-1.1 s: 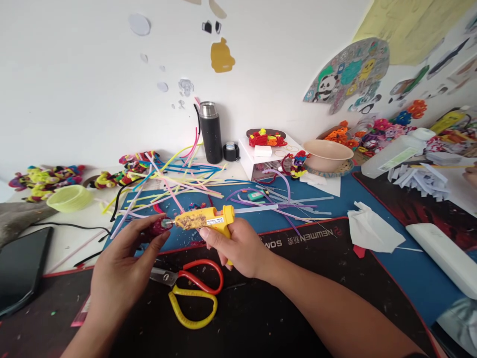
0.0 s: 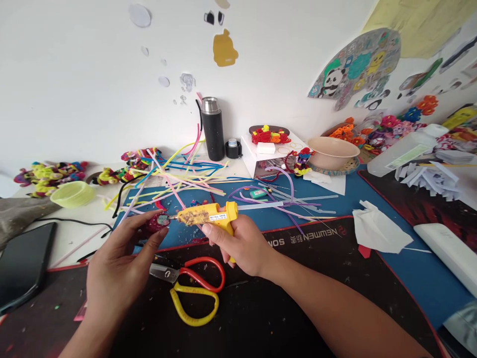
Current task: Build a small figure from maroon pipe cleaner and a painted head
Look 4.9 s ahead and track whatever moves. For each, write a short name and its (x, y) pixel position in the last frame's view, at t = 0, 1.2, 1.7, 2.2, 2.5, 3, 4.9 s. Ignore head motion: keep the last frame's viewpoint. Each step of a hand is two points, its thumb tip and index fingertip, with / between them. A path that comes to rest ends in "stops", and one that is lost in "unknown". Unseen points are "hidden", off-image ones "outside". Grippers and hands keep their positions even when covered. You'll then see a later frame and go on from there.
yellow hot glue gun: (212, 216) (211, 217) (212, 216) (212, 215) (212, 215) (211, 215) (244, 224)
right hand: (197, 227)/(216, 249) (194, 230)/(215, 251) (197, 226)/(213, 247) (198, 226)/(212, 247) (199, 226)/(215, 246) (197, 225)/(208, 245) (250, 207)/(237, 228)

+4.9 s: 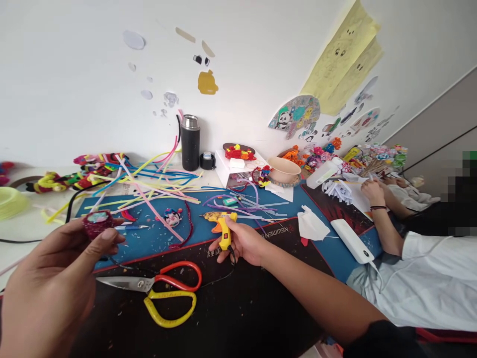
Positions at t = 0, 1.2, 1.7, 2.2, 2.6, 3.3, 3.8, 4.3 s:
yellow hot glue gun: (223, 223) (209, 223) stops
maroon pipe cleaner body: hidden (111, 230) (108, 229) (113, 229) (126, 230) (151, 232) stops
painted figure head with blue and pink headdress: (174, 218) (174, 218) (170, 215) (172, 217) (177, 206) (157, 209) stops
right hand: (224, 213)/(212, 233) (171, 213)/(173, 204) (165, 222)/(168, 211) (168, 229)/(174, 219) (175, 213)/(179, 203) (153, 216)/(162, 204) (153, 216)/(163, 207) (151, 220)/(164, 208)

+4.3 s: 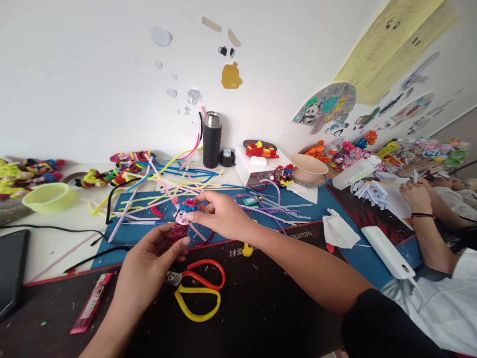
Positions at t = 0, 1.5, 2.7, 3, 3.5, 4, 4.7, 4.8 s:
maroon pipe cleaner body: (180, 232) (178, 230) (181, 232) (184, 232) (185, 230) (190, 229) (194, 242) (194, 243)
left hand: (193, 234)/(179, 227) (189, 234)/(176, 226) (197, 234)/(180, 229) (201, 233)/(183, 228) (201, 232)/(180, 221) (203, 235)/(179, 216) (199, 248)/(186, 226) (197, 243)/(185, 225)
right hand: (179, 220)/(190, 207) (181, 214)/(192, 216) (185, 218)/(184, 225) (186, 218)/(187, 222) (189, 218)/(191, 224) (184, 223)/(183, 221) (183, 240)/(188, 230) (183, 239)/(187, 231)

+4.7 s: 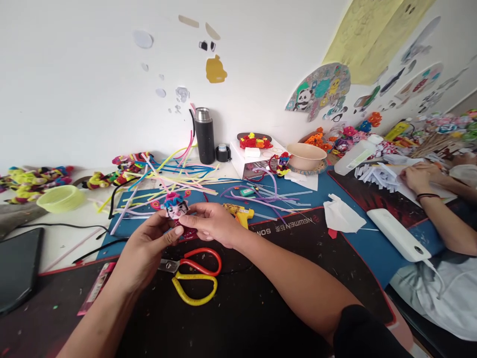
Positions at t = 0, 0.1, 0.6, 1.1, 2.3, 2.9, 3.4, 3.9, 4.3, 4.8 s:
maroon pipe cleaner body: (186, 229) (185, 230) (186, 228) (179, 222) (171, 229) (171, 228) (173, 227) (174, 227) stops
painted figure head with blue and pink headdress: (176, 207) (175, 208) (176, 206) (167, 206) (152, 219) (154, 219) (156, 219) (158, 219) stops
left hand: (189, 234)/(179, 215) (187, 229)/(178, 215) (186, 223)/(175, 214) (184, 221)/(162, 212) (139, 204)/(146, 206) (146, 207)/(147, 207) (148, 209)/(150, 208) (152, 208)/(152, 207) (152, 210)/(151, 209) (156, 208)/(152, 209)
right hand: (171, 224)/(181, 219) (171, 224)/(179, 220) (171, 226)/(180, 219) (170, 222)/(172, 214) (167, 230)/(175, 235) (168, 228)/(179, 234) stops

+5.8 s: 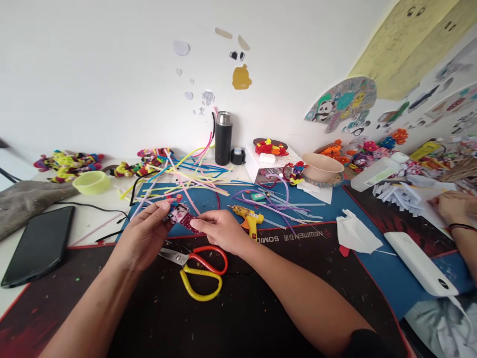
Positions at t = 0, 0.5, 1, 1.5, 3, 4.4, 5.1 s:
maroon pipe cleaner body: (189, 222) (189, 222) (189, 221) (189, 221) (189, 222) (189, 220) (193, 211)
painted figure head with blue and pink headdress: (177, 213) (177, 213) (178, 212) (178, 213) (177, 213) (177, 210) (182, 196)
right hand: (186, 221)/(191, 229) (187, 221)/(191, 228) (186, 221)/(191, 228) (187, 221)/(192, 227) (186, 223)/(191, 228) (186, 222)/(191, 228) (192, 212)/(195, 220)

